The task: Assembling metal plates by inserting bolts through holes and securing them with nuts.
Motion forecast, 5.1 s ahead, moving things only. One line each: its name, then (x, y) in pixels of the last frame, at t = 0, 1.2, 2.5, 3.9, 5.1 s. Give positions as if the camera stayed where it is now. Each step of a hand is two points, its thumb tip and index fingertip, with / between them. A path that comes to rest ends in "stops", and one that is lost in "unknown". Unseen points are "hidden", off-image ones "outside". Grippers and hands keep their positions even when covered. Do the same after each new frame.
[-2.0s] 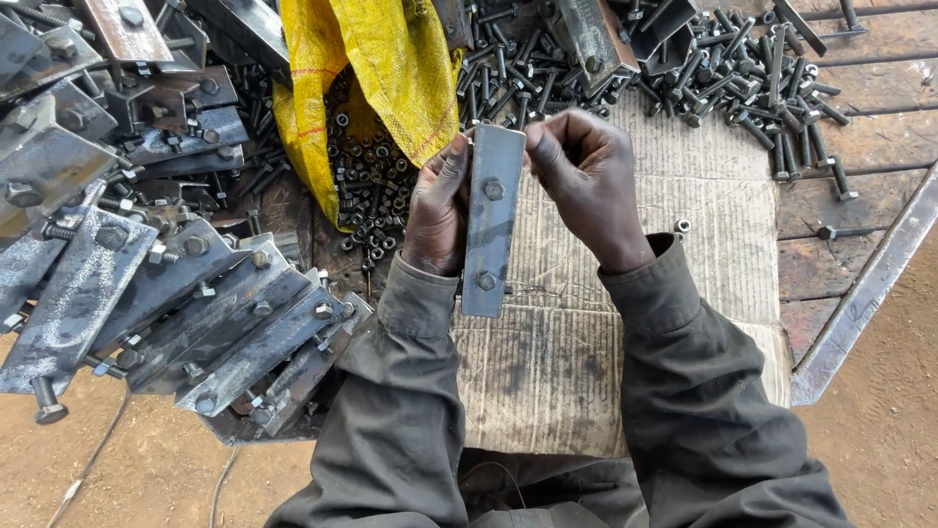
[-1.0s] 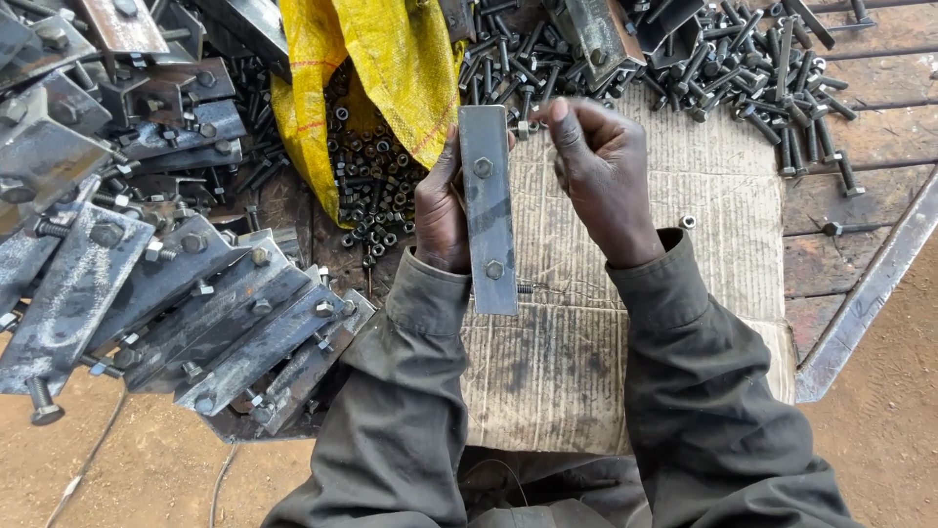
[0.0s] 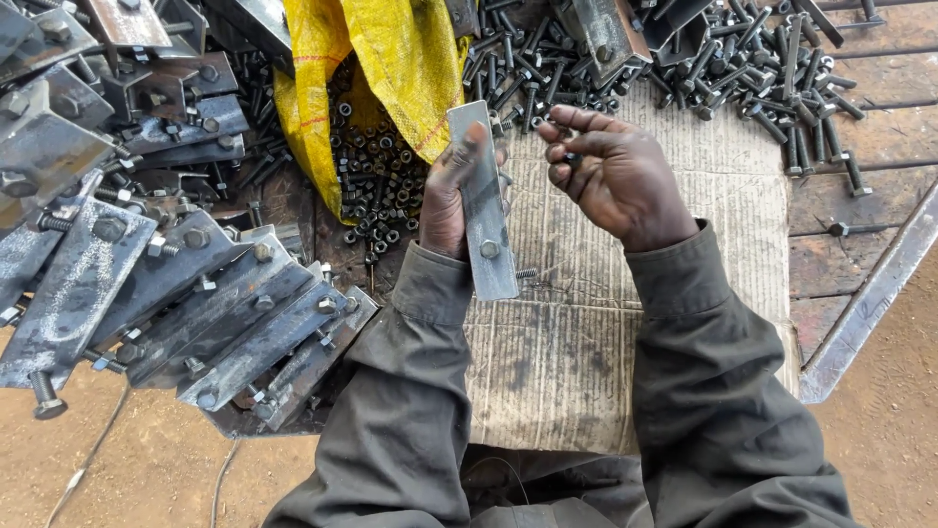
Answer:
grey steel angle bracket with bolts: (482, 201) (467, 203) (465, 206) (461, 207) (468, 201)
steel hex nut: (497, 125) (472, 116) (473, 120) (457, 120) (466, 119)
steel hex nut: (566, 135) (510, 155) (513, 156) (506, 157) hidden
left hand: (471, 129)/(497, 134) (470, 139)/(473, 140) (474, 143)/(476, 148) (454, 144)/(474, 108) (461, 141)/(479, 116)
right hand: (568, 133)/(558, 115) (517, 149)/(522, 153) (526, 128)/(515, 151) (536, 115)/(522, 168) (504, 145)/(506, 178)

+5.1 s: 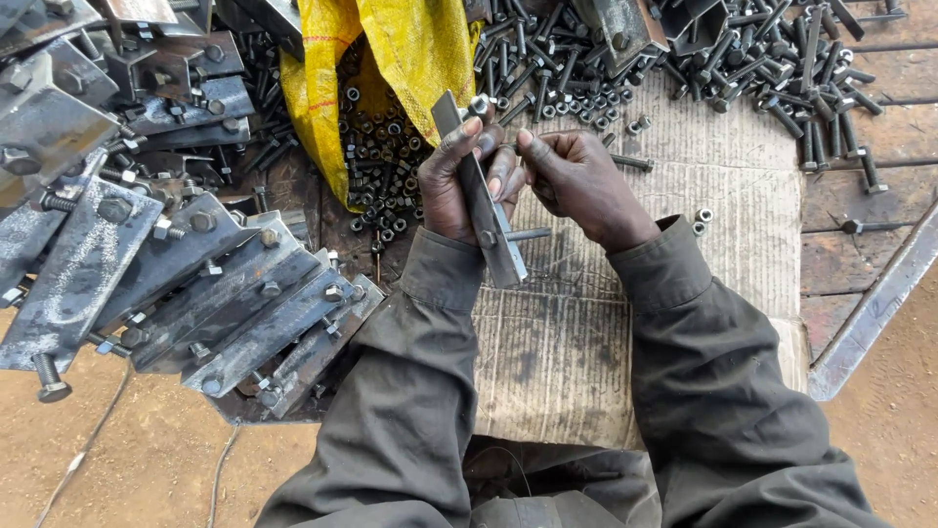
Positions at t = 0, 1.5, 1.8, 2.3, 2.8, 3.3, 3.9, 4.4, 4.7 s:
grey steel angle bracket with bolts: (479, 189) (479, 187) (477, 188) (480, 189) (479, 190) (486, 190) (528, 125) (502, 111) (502, 112)
left hand: (474, 126)/(493, 101) (468, 123)/(485, 106) (465, 124)/(483, 106) (472, 123)/(489, 105) (472, 122)/(490, 106) (481, 120)/(499, 109) (515, 127)/(497, 116) (506, 128)/(508, 122) (521, 126)/(511, 124)
right hand: (518, 131)/(519, 166) (542, 119)/(526, 152) (531, 126)/(525, 145) (518, 129)/(511, 159) (522, 125)/(517, 151) (520, 116)/(523, 178) (553, 138)/(544, 148) (582, 125)/(566, 120) (572, 117)/(555, 128)

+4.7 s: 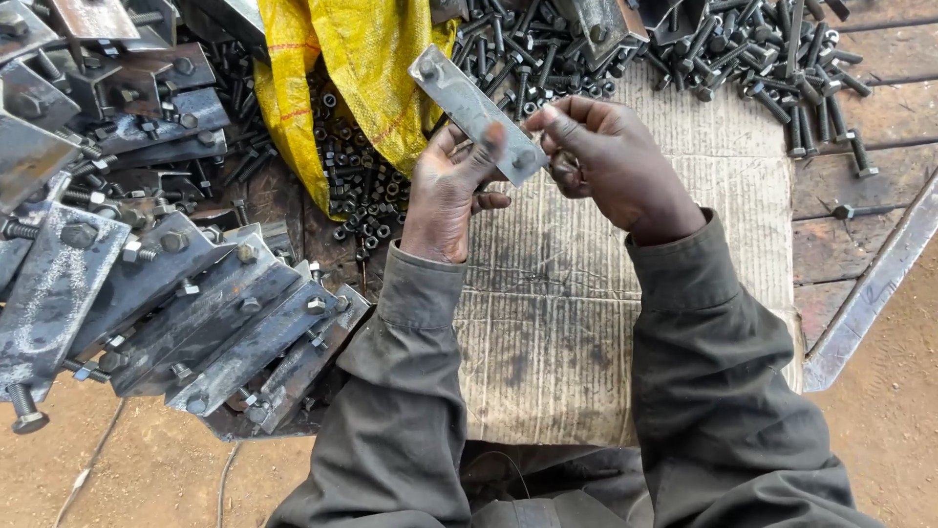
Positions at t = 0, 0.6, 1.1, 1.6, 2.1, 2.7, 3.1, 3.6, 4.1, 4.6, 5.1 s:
grey steel angle bracket with bolts: (476, 116) (461, 120) (419, 132) (429, 130) (424, 131) (418, 131) (422, 128) (423, 128) (427, 127) (434, 130) (449, 142)
steel hex nut: hidden hidden (493, 164) (489, 168) (483, 172) (477, 174) (473, 181) (466, 194) (474, 197) (489, 192) (505, 187)
left hand: (495, 130)/(488, 127) (429, 111)/(468, 115) (390, 124)/(432, 140) (403, 130)/(445, 139) (398, 121)/(445, 134) (401, 121)/(439, 135) (410, 124)/(449, 136) (392, 127)/(444, 129) (396, 126)/(441, 132) (461, 120)/(477, 129) (498, 169)/(489, 144)
right hand: (547, 119)/(531, 130) (552, 116)/(532, 122) (484, 187)/(503, 168) (470, 178)/(481, 170) (490, 146)/(488, 181) (473, 154)/(477, 183) (484, 150)/(489, 138) (476, 173)/(489, 111) (481, 160)/(487, 123) (487, 180)/(486, 149) (583, 118)/(568, 87)

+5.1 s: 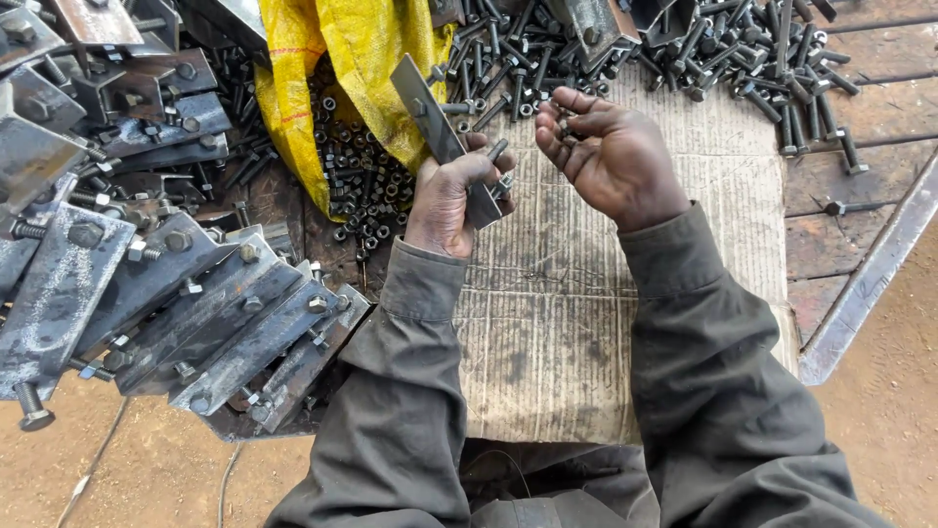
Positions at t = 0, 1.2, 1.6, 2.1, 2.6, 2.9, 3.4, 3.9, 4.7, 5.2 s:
grey steel angle bracket with bolts: (447, 141) (454, 134) (464, 133) (453, 132) (466, 133) (458, 129) (465, 131) (459, 131) (459, 131) (451, 130)
steel hex nut: (438, 72) (452, 58) (477, 50) (459, 48) (479, 48) (465, 45) (476, 50) (466, 46) (472, 45) (461, 44)
steel hex nut: hidden (494, 90) (512, 90) (499, 85) (515, 86) (504, 82) (510, 89) (506, 82) (509, 83) (501, 80)
steel hex nut: (503, 185) (481, 190) (486, 197) (482, 193) (492, 200) (487, 195) (493, 202) (484, 197) stops
steel hex nut: (564, 129) (519, 137) (530, 144) (523, 135) (537, 140) (530, 134) (535, 147) (529, 136) (527, 145) (522, 141)
left hand: (496, 167)/(486, 142) (487, 165)/(495, 147) (495, 172)/(503, 149) (491, 166)/(495, 147) (501, 172)/(507, 151) (495, 168)/(499, 146) (501, 171)/(504, 148) (493, 168)/(498, 145) stops
right hand: (579, 117)/(564, 87) (522, 142)/(531, 131) (520, 125)/(530, 164) (523, 129)/(513, 129) (531, 119)/(531, 156) (533, 128)/(512, 132) (526, 126)/(532, 166) (539, 109)/(538, 153) (541, 105)/(539, 154) (533, 109)/(524, 151)

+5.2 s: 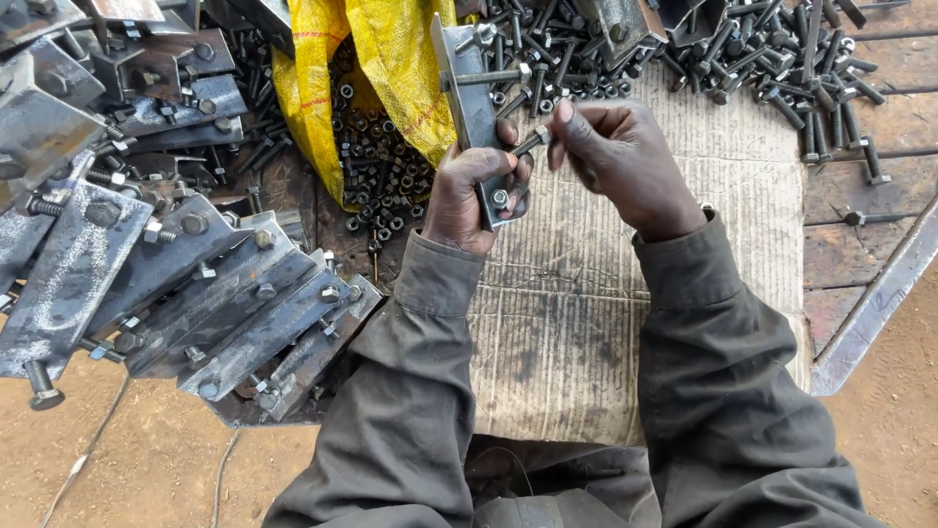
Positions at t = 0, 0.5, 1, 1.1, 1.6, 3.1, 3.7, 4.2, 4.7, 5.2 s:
rusty steel angle bracket with bolts: (620, 16) (620, 16) (620, 16) (620, 16) (620, 16) (620, 16) (620, 16) outside outside (521, 130)
steel hex nut: (485, 34) (496, 34) (502, 45) (504, 46) (492, 39) hidden hidden hidden hidden hidden
right hand: (558, 102)/(545, 146) (569, 91)/(550, 146) (535, 136)/(538, 160) (538, 127)/(544, 171) (554, 110)/(554, 148) (549, 102)/(549, 133) (624, 117)/(646, 103) (620, 109)/(622, 85) (615, 106)/(616, 92) (604, 115)/(592, 95)

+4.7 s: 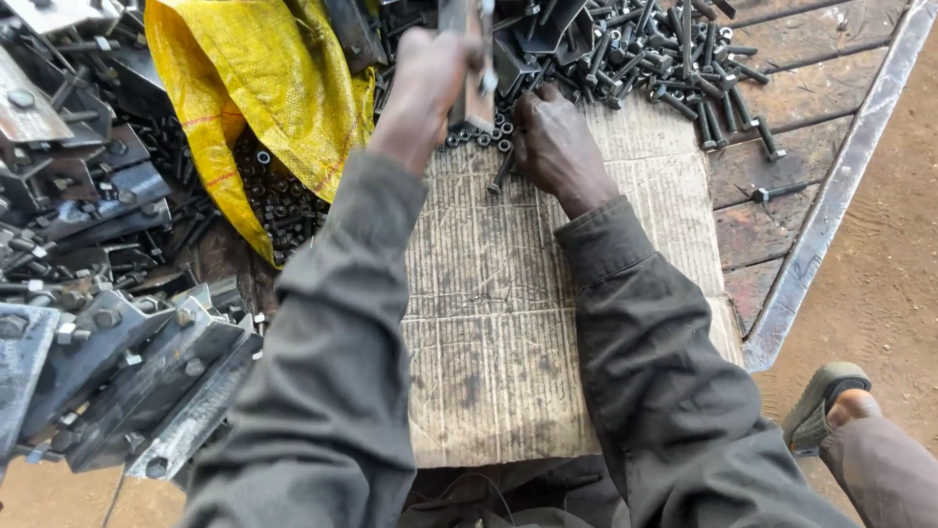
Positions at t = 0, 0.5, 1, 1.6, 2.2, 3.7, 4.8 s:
rusty steel angle bracket with bolts: (466, 51) (393, 183) (392, 200) (390, 203) (417, 207) (405, 200) (405, 203)
steel hex nut: hidden hidden hidden (500, 142) (455, 125) (424, 114) (436, 126)
left hand: (479, 61)/(461, 42) (421, 122)/(396, 115) (375, 117)/(398, 122) (368, 115)/(410, 120) (400, 123)/(444, 123) (385, 121)/(422, 117) (388, 123)/(417, 123)
right hand: (518, 131)/(517, 118) (509, 141)/(495, 125) (503, 133)/(499, 118) (495, 143)/(503, 130) (458, 127)/(477, 128) (449, 115)/(436, 137) (450, 117)/(445, 144)

